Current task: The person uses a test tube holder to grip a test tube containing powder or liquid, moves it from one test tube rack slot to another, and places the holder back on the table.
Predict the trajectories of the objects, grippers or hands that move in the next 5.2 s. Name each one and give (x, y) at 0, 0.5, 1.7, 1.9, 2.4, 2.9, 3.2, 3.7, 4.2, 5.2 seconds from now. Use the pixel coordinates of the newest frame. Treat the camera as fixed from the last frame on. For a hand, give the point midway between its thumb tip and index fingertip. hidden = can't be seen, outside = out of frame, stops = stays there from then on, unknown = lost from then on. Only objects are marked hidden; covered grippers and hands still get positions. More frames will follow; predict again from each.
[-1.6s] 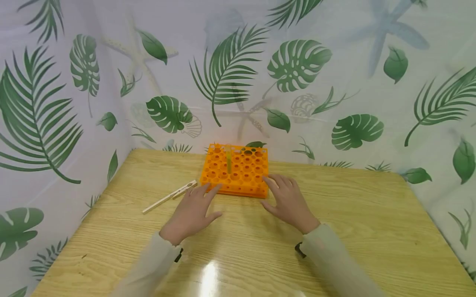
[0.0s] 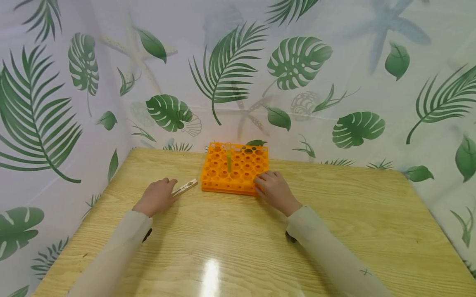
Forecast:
wooden test tube holder: (176, 192) (175, 192) (175, 191) (174, 192) (175, 192) (176, 193) (177, 193) (178, 192) (182, 178) (190, 171)
left hand: (190, 187) (183, 193) (184, 192) (184, 192) (184, 192) (185, 193) (185, 192) (183, 188) (185, 181) (192, 173)

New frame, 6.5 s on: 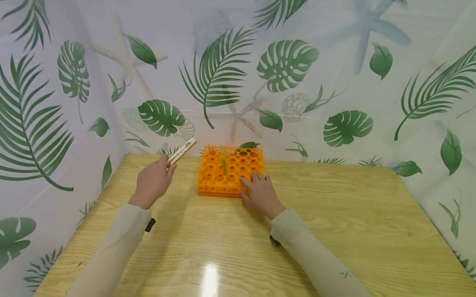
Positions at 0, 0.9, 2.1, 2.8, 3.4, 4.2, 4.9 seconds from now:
wooden test tube holder: (173, 158) (178, 158) (178, 160) (181, 164) (182, 165) (184, 164) (186, 161)
left hand: (185, 166) (191, 163) (191, 164) (193, 171) (193, 175) (194, 174) (195, 171)

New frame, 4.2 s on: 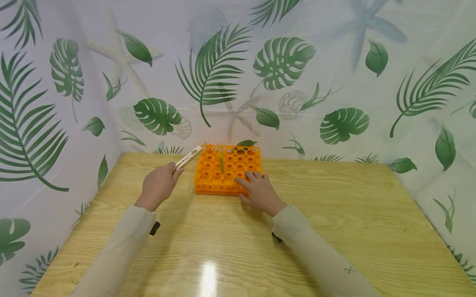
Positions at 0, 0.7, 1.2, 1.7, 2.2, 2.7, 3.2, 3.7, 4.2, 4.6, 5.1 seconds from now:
wooden test tube holder: (181, 163) (183, 160) (184, 156) (192, 153) (194, 153) (197, 155) (199, 154) (202, 153) (205, 153) (205, 154) (205, 158)
left hand: (191, 173) (192, 169) (193, 166) (200, 162) (203, 162) (206, 163) (209, 162) (211, 161) (213, 161) (213, 163) (213, 165)

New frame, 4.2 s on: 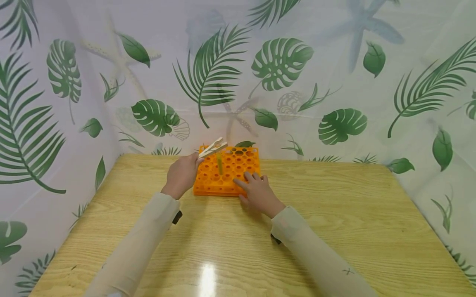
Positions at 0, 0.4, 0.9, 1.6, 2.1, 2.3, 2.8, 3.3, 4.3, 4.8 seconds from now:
wooden test tube holder: (203, 154) (203, 155) (203, 159) (204, 162) (204, 163) (204, 164) (204, 167) (204, 169) stops
left hand: (212, 162) (212, 164) (211, 166) (212, 170) (213, 172) (213, 172) (213, 174) (213, 176) (213, 180) (214, 180)

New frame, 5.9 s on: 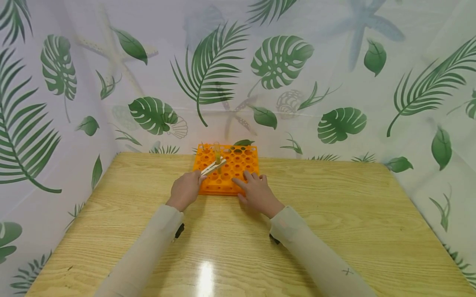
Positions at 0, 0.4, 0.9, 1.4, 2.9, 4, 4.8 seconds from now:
wooden test tube holder: (205, 172) (204, 171) (204, 171) (205, 171) (204, 166) (201, 164) (196, 162)
test tube with yellow contents: (219, 160) (218, 160) (219, 160) (219, 160) (219, 156) (215, 153) (210, 151)
left hand: (213, 180) (213, 180) (214, 181) (215, 180) (214, 175) (211, 172) (207, 170)

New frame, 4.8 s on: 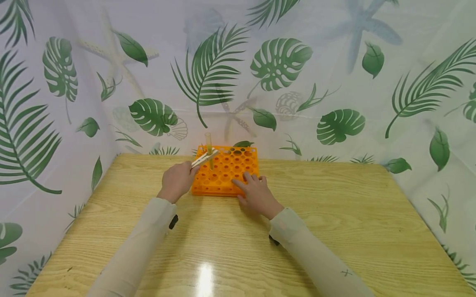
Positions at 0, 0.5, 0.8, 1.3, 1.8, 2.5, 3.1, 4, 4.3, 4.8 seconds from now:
wooden test tube holder: (196, 163) (194, 163) (193, 162) (190, 162) (187, 161) (185, 159) (183, 158) (183, 159) (184, 161) (185, 163)
test tube with yellow contents: (210, 152) (208, 151) (207, 150) (203, 149) (201, 149) (198, 147) (195, 145) (195, 147) (195, 149) (196, 151)
left hand: (207, 171) (205, 170) (204, 169) (201, 169) (200, 169) (197, 166) (195, 166) (195, 168) stops

